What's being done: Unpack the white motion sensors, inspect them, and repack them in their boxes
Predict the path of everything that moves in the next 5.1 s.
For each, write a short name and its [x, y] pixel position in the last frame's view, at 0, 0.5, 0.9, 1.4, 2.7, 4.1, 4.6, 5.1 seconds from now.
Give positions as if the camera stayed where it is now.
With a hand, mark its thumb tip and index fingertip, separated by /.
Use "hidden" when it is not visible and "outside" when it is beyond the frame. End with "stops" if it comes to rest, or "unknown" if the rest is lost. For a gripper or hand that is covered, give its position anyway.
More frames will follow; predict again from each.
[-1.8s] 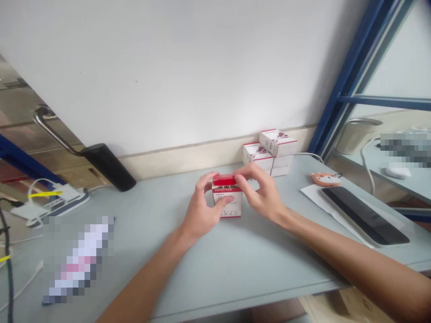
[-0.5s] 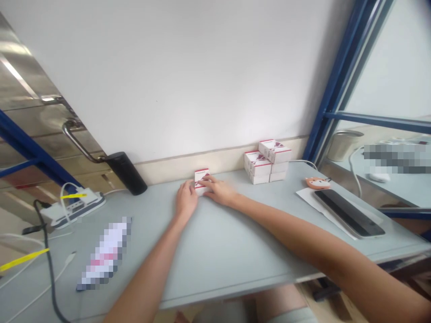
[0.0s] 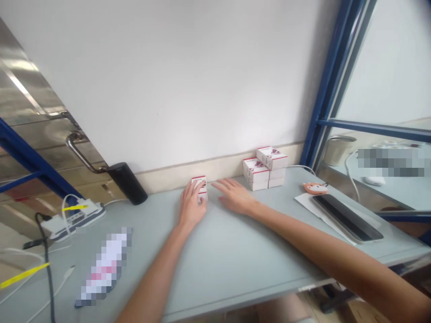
red and white cardboard box: [256, 170] [235, 177] [228, 194] [242, 199] [233, 203] [230, 195] stops
white motion sensor: hidden hidden hidden hidden [234, 202] hidden [228, 193] [229, 194]
small white accessory packet: hidden hidden hidden hidden hidden [238, 194] [245, 177] [257, 173]
left hand: [201, 197]/[205, 183] [217, 189]/[215, 182] [232, 200]/[218, 180] [242, 217]/[238, 195] [235, 208]/[232, 197] [230, 202]/[232, 197] [228, 201]/[226, 192] [229, 202]/[228, 196]
right hand: [221, 195]/[213, 182] [244, 188]/[245, 178] [237, 203]/[236, 182] [257, 175]/[246, 180] [249, 196]/[236, 197] [246, 201]/[236, 200] [253, 179]/[246, 179] [260, 175]/[255, 173]

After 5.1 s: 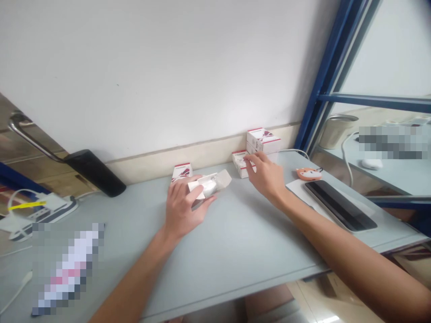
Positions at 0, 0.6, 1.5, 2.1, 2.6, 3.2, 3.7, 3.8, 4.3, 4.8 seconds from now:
red and white cardboard box: [205, 191] [212, 193] [208, 186] [214, 180] [210, 179] [205, 179] stops
white motion sensor: [209, 187] [226, 171] [248, 151] [250, 152] [249, 152] [234, 172] [218, 196] [221, 195] [215, 196] [210, 191]
clear plastic bag: hidden [215, 186] [251, 150] [252, 151] [251, 151] [234, 172] [221, 188] [226, 182] [223, 158] hidden
left hand: [210, 195]/[205, 190] [216, 200]/[225, 191] [194, 182]/[187, 176] [203, 190]/[203, 178] [202, 188]/[202, 179] [213, 193]/[213, 177] [212, 187]/[220, 184] [213, 188]/[223, 186] [208, 186]/[216, 181] [203, 187]/[211, 180]
right hand: [248, 163]/[242, 160] [219, 184]/[219, 185] [273, 138]/[272, 143] [275, 139]/[273, 143] [273, 140]/[271, 143] [249, 158]/[249, 158] [228, 172]/[227, 177] [235, 163]/[234, 169] [222, 145]/[224, 144] [222, 163]/[221, 171]

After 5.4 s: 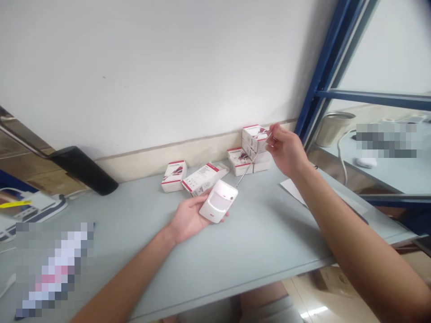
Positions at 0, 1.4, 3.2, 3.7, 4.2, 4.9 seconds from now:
white motion sensor: [219, 201] [207, 196] [207, 195] [206, 197] [204, 199] [197, 190]
clear plastic bag: hidden hidden hidden hidden [215, 163] [213, 151]
left hand: [209, 196]/[220, 188] [200, 193]/[211, 187] [195, 190]/[209, 185] [194, 191]/[209, 187] [196, 191]/[211, 186] [188, 188]/[201, 181]
right hand: [270, 122]/[271, 132] [226, 163]/[223, 164] unknown

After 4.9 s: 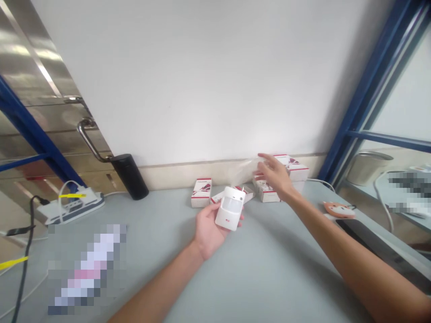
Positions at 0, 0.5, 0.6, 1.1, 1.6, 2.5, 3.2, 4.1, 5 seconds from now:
white motion sensor: [230, 208] [234, 211] [235, 211] [232, 208] [243, 207] [243, 209] [225, 198] [237, 208] [234, 197]
clear plastic bag: [245, 172] [254, 186] [253, 187] [244, 177] [245, 180] [244, 203] [230, 199] [239, 206] [236, 197]
left hand: [223, 204]/[234, 199] [227, 206]/[236, 197] [228, 206]/[236, 197] [227, 202]/[228, 188] [240, 210]/[236, 199] [247, 222]/[244, 204] [230, 197]/[225, 184] [241, 211]/[238, 200] [222, 191]/[233, 202]
right hand: [258, 164]/[257, 156] [270, 171]/[266, 164] [270, 171]/[266, 163] [248, 189]/[236, 187] [245, 202]/[239, 195] [244, 230]/[238, 217] [250, 194]/[241, 199] [254, 193]/[256, 198] [252, 200]/[252, 205]

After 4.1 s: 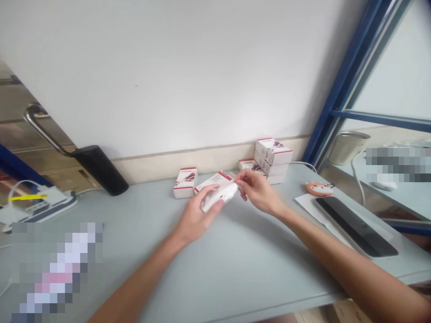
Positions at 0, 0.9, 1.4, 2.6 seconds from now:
red and white cardboard box: [211, 183] [211, 183] [211, 183] [220, 196]
white motion sensor: [219, 196] [215, 185] [218, 198] [235, 170]
clear plastic bag: [221, 194] [217, 185] [218, 196] [235, 169]
left hand: [222, 199]/[220, 188] [201, 180]/[215, 190] [217, 192]/[221, 194] [218, 209]/[219, 193]
right hand: [236, 180]/[238, 184] [232, 187]/[233, 192] [216, 225]/[213, 181] [231, 185]/[240, 156]

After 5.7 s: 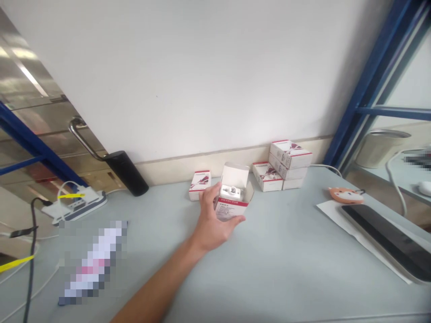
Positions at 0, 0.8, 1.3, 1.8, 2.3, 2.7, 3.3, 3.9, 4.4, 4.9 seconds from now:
small white accessory packet: hidden hidden hidden hidden [271, 173] [249, 187] [228, 184] hidden hidden hidden
left hand: [241, 217]/[218, 184] [240, 217]/[219, 184] [240, 216]/[219, 185] [236, 211]/[221, 184] [235, 208]/[230, 190] [238, 208]/[235, 193] [236, 207]/[232, 191] [236, 206]/[228, 185] [238, 209]/[219, 181] [237, 206]/[226, 188]

